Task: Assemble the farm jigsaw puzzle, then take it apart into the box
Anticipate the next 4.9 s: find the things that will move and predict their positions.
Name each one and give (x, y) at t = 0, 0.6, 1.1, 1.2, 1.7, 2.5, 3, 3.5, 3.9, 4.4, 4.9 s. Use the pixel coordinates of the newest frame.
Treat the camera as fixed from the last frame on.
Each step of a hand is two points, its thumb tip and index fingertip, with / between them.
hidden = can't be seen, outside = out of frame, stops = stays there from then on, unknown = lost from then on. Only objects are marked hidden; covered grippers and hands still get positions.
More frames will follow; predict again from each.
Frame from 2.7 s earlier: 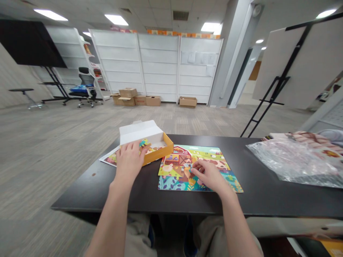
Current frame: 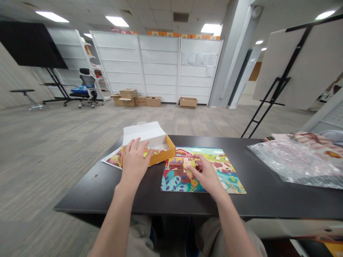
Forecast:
farm jigsaw puzzle section: (198, 153) (199, 156) (199, 157) (199, 157) (200, 158) (202, 163) stops
brown cow puzzle pieces: (219, 166) (219, 166) (215, 167) (214, 167) (217, 169) (223, 172) (233, 167) (237, 159) (202, 160) (198, 162) (166, 147)
left hand: (153, 149)/(150, 143) (145, 146)/(145, 139) (188, 172)/(189, 164) (192, 177)/(190, 165) (196, 184)/(191, 168) (187, 176)/(187, 168) (191, 180)/(188, 167) (192, 180)/(188, 170) (200, 166)/(196, 161) (195, 164)/(190, 169) (166, 147)/(164, 146)
right hand: (188, 166)/(190, 159) (216, 160)/(217, 158) (225, 166)/(229, 163) (226, 165)/(229, 161) (229, 164)/(230, 157) (233, 166)/(234, 165) (237, 164)/(238, 164) (242, 156)/(245, 154) (208, 156)/(209, 155) (206, 156)/(203, 157) (209, 158)/(205, 158)

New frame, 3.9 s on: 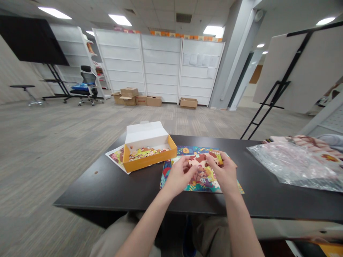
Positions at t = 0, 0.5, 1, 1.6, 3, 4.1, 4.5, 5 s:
brown cow puzzle pieces: (203, 159) (198, 161) (167, 146) (147, 151) hidden hidden hidden hidden
pink and green puzzle piece: hidden hidden hidden (216, 175) (210, 168) (150, 151) hidden hidden
left hand: (199, 166)/(196, 161) (195, 163)/(190, 168) (167, 146)/(164, 145) (186, 166)/(188, 162) (206, 171)/(201, 160) (200, 182)/(199, 178) (203, 183)/(200, 173) (203, 183)/(200, 169)
right hand: (208, 156)/(209, 155) (206, 155)/(203, 157) (209, 158)/(205, 158) (222, 170)/(222, 174) (212, 164)/(214, 164) (215, 172)/(217, 182) (208, 173)/(213, 180) (208, 165)/(213, 167)

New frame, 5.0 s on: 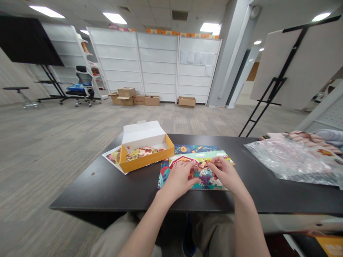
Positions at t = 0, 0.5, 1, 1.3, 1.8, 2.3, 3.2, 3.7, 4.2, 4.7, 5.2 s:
red barn wall puzzle piece: (203, 166) (185, 156) (160, 146) (157, 149) hidden hidden hidden hidden hidden hidden hidden
barn door puzzle piece: hidden hidden (193, 172) (191, 173) (191, 173) (189, 169) (145, 151) hidden hidden hidden hidden
barn window puzzle piece: hidden (180, 172) (180, 172) (179, 173) (181, 173) (180, 173) (180, 174) (180, 174) (170, 163) (156, 149) hidden
left hand: (201, 181)/(198, 167) (184, 157)/(182, 156) (167, 151)/(166, 149) (183, 177)/(183, 168) (186, 184)/(185, 173) (187, 171)/(185, 175) (182, 184)/(181, 169) (181, 181)/(180, 169) (174, 166)/(173, 159) (176, 160)/(174, 159) (182, 172)/(177, 161)
right hand: (206, 163)/(211, 165) (201, 162)/(202, 161) (193, 177)/(192, 174) (192, 181)/(189, 173) (193, 181)/(194, 175) (193, 169)/(196, 169) (188, 173)/(188, 176) (183, 180)/(180, 181) (186, 170)/(184, 168) (196, 165)/(194, 166) (192, 170)/(190, 170)

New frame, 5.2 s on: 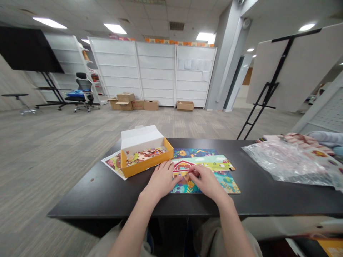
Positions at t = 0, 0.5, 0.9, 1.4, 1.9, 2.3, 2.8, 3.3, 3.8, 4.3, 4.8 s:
red barn roof corner puzzle piece: (176, 168) (177, 175) (177, 178) (177, 178) (176, 178) (176, 179) (177, 179) (177, 172) (159, 150) (154, 153) hidden
left hand: (181, 176)/(176, 165) (176, 174)/(174, 168) (171, 174)/(175, 164) (172, 166)/(175, 163) (172, 156)/(173, 155) (149, 147)/(150, 143) (180, 189)/(177, 177) (178, 175)/(178, 167) (161, 153)/(161, 149) (185, 173)/(184, 164) (185, 174)/(185, 165)
right hand: (190, 174)/(189, 174) (188, 173)/(186, 173) (182, 178)/(181, 175) (182, 178)/(180, 177) (183, 180)/(179, 180) (183, 180)/(180, 180) (190, 177)/(187, 176) (189, 177)/(186, 176) (189, 177)/(186, 176) (190, 178)/(186, 176) (192, 177)/(190, 172)

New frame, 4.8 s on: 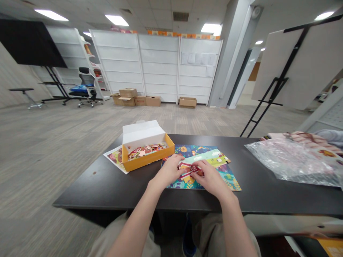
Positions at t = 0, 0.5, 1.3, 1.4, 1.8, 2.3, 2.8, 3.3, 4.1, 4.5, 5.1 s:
farm jigsaw puzzle section: (201, 158) (201, 157) (202, 158) (202, 158) (202, 158) (202, 158) (202, 158) (197, 166) (193, 170) (193, 171) (190, 172)
green field and sky puzzle piece: hidden hidden hidden hidden hidden (215, 157) (215, 157) (210, 160) (202, 161) (202, 159) (196, 162)
left hand: (186, 170)/(186, 161) (186, 168)/(189, 160) (184, 175)/(180, 167) (185, 180)/(181, 171) (185, 176)/(181, 173) (179, 168)/(178, 165) (179, 157)/(180, 153) (196, 186)/(188, 175) (192, 182)/(192, 171) (193, 183)/(194, 172) (194, 170)/(192, 159)
right hand: (193, 173)/(190, 168) (192, 172)/(190, 169) (190, 176)/(186, 168) (190, 176)/(185, 170) (191, 172)/(187, 174) (191, 173)/(188, 174) (192, 171)/(190, 173) (217, 162)/(219, 163) (204, 166)/(206, 159) (205, 163)/(205, 162) (198, 165)/(198, 163)

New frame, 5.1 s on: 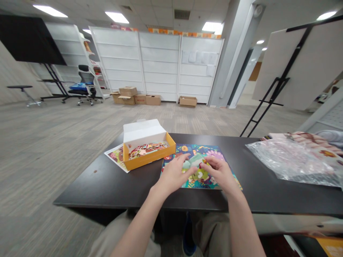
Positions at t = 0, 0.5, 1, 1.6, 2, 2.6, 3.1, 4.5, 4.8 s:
farm jigsaw puzzle section: (191, 171) (189, 174) (189, 174) (182, 171) (191, 169) (180, 171) (188, 169) (178, 172) (180, 171)
green pasture puzzle piece: hidden hidden hidden (198, 170) (196, 170) (159, 142) (156, 146) hidden hidden
pale green sky puzzle piece: hidden hidden hidden hidden hidden (192, 167) (192, 167) (160, 144) (160, 144)
left hand: (196, 169)/(193, 158) (193, 161)/(193, 161) (191, 164)/(190, 159) (170, 149)/(169, 144) (199, 180)/(193, 171) (162, 145)/(157, 137) (191, 177)/(186, 168) (160, 146)/(152, 136) (180, 176)/(180, 163)
right hand: (200, 164)/(200, 162) (201, 163)/(201, 159) (201, 161)/(199, 158) (203, 164)/(203, 166) (201, 166)/(201, 171) (200, 166)/(199, 169) (200, 165)/(199, 169) (191, 169)/(192, 170) (191, 179)/(193, 174)

